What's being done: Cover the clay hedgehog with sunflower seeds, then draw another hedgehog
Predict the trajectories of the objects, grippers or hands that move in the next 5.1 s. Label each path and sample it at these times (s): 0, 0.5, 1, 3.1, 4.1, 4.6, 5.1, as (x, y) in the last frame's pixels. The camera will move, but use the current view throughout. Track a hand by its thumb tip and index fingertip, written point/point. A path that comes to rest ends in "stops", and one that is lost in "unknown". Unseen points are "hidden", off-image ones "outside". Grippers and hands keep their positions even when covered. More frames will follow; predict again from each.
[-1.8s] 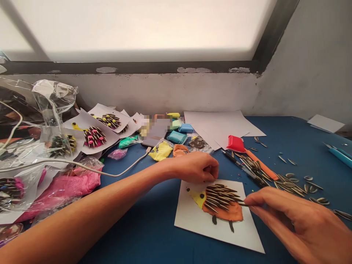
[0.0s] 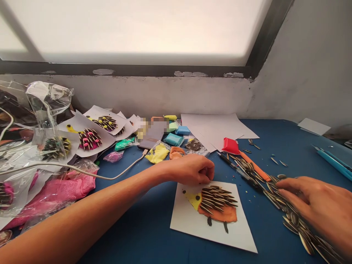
right hand: (279, 186)/(276, 191) (275, 186)/(277, 197) (267, 185)/(266, 194) (252, 204)/(253, 205) unknown

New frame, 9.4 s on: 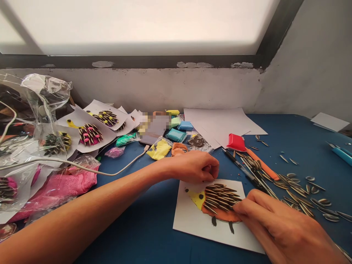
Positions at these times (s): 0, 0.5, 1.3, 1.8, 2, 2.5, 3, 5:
left hand: (209, 179)/(210, 182) (209, 179)/(210, 182) (209, 177)/(210, 183) (213, 175)/(218, 178) stops

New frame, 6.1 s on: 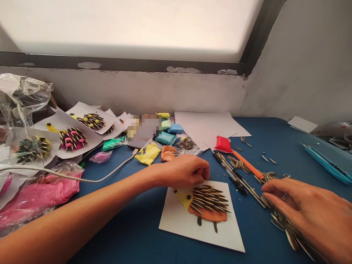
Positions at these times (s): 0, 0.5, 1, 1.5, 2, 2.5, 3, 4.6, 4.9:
right hand: (264, 188)/(264, 197) (255, 190)/(256, 199) (256, 187)/(258, 198) (258, 188)/(258, 198) (254, 186)/(255, 192) (243, 189)/(252, 201) (245, 181)/(243, 185) unknown

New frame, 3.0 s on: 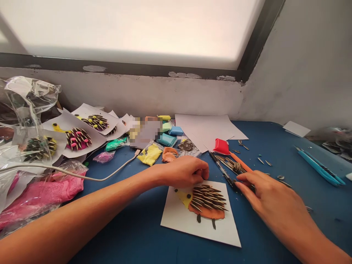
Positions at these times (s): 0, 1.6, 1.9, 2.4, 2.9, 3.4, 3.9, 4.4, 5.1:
striped sunflower seed: hidden hidden hidden hidden hidden hidden (237, 197) (209, 213) (201, 210)

